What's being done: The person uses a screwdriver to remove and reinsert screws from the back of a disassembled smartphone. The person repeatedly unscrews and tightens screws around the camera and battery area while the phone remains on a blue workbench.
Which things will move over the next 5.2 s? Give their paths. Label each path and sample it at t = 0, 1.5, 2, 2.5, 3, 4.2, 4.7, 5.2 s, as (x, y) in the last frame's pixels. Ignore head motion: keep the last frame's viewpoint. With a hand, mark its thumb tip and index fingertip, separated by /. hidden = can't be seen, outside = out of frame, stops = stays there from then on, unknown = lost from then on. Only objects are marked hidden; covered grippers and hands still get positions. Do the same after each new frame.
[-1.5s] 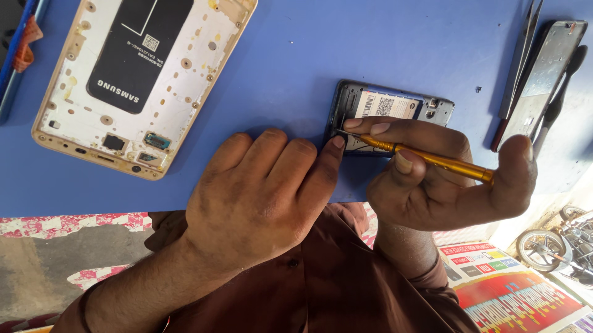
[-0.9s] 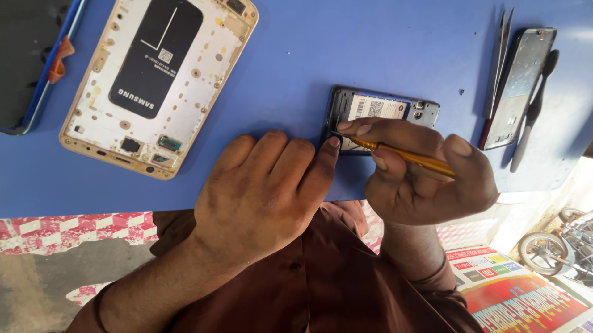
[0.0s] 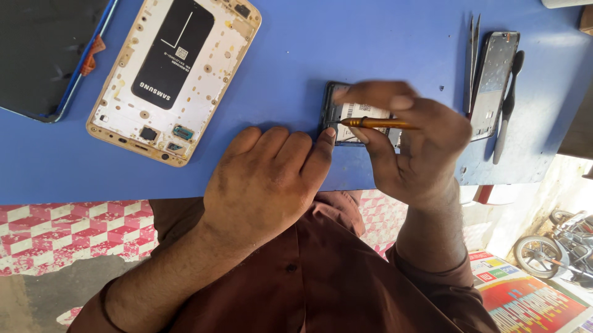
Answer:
gold precision screwdriver: (380, 123) hidden (376, 116) (363, 117) hidden (379, 121) (350, 126) (377, 123)
left hand: (323, 149)/(314, 142) (317, 159)/(318, 138) (320, 158)/(322, 137) (324, 157)/(322, 137) (322, 159)/(316, 144) (322, 155)/(321, 138) (323, 159)/(319, 140) (327, 163)/(318, 140)
right hand: (352, 123)/(399, 88) (332, 123)/(366, 108) (333, 109)/(389, 81) (341, 110)/(375, 102) (334, 123)/(358, 114) (347, 112)/(377, 97) (343, 113)/(341, 118) (347, 109)/(379, 108)

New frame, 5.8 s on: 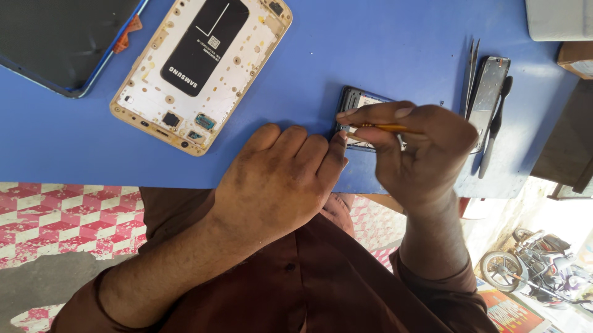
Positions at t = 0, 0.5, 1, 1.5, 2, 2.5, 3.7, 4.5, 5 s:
gold precision screwdriver: (387, 128) (396, 133) (442, 130) (414, 132) (407, 130) (394, 136) (357, 132) (367, 129) (363, 129)
left hand: (331, 161)/(329, 141) (328, 160)/(319, 152) (332, 156)/(324, 148) (335, 154)/(325, 145) (338, 154)/(328, 144) (347, 162)/(326, 146) (332, 157)/(329, 137) (321, 160)/(327, 136) (322, 164)/(330, 134)
right hand: (363, 119)/(387, 116) (368, 116)/(413, 119) (414, 113)/(480, 109) (395, 131)/(448, 118) (388, 133)/(443, 117) (371, 137)/(422, 117) (393, 138)/(389, 125) (380, 151)/(378, 125) (402, 134)/(374, 116)

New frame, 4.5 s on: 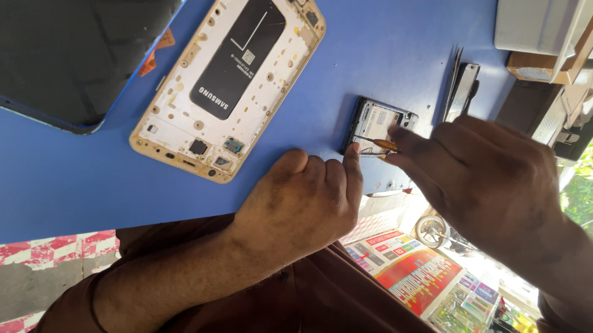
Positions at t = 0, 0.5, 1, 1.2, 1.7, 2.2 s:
gold precision screwdriver: (386, 145) (381, 144) (373, 146) (372, 148) (375, 147) (490, 171)
right hand: (397, 165)/(398, 142) (418, 151)/(394, 133) (411, 153)/(386, 131) (411, 159)/(386, 131) (376, 157)/(381, 154) (507, 185)/(501, 172)

